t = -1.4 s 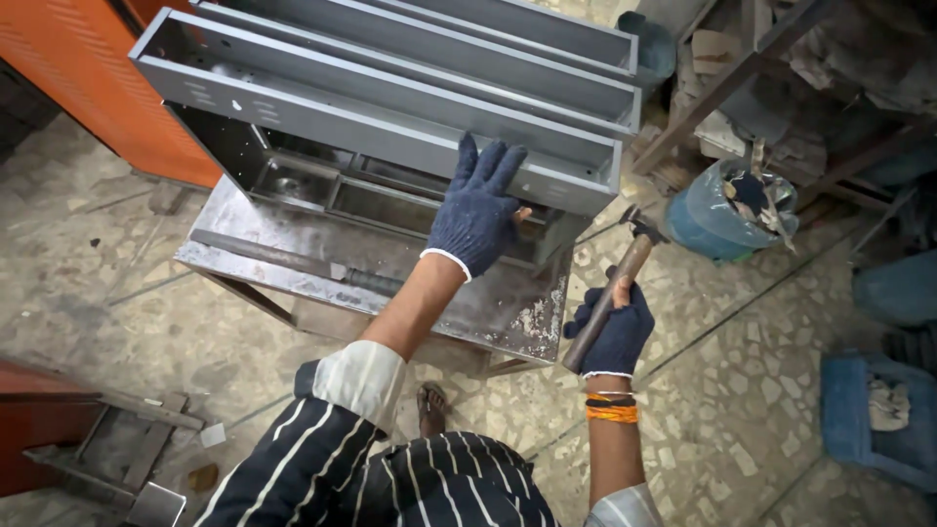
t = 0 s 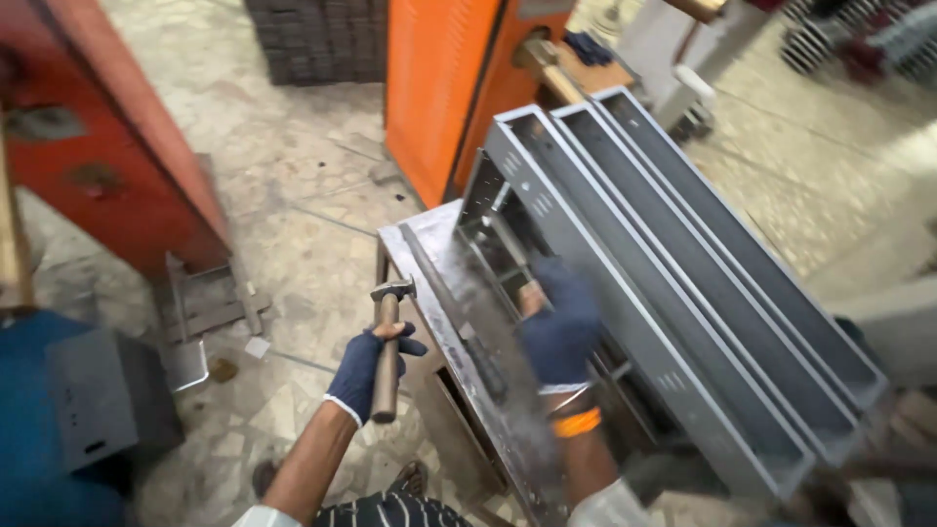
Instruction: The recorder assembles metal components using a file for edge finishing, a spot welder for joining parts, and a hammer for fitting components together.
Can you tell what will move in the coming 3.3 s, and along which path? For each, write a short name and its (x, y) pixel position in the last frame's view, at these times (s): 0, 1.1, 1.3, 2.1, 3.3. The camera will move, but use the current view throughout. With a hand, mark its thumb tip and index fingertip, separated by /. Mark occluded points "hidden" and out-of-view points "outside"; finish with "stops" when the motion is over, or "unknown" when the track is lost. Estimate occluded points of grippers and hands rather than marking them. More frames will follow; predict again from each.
wooden-handled hammer: (387, 348) (392, 184) (418, 188) (431, 187) (381, 269)
left hand: (399, 331)/(406, 335) (403, 189)/(414, 168) (425, 195)/(444, 179) (433, 199)/(459, 171) (395, 267)/(397, 267)
right hand: (532, 284)/(539, 265) (518, 221)/(542, 220) (516, 219)/(540, 220) (530, 225)/(555, 230) (528, 222)/(552, 230)

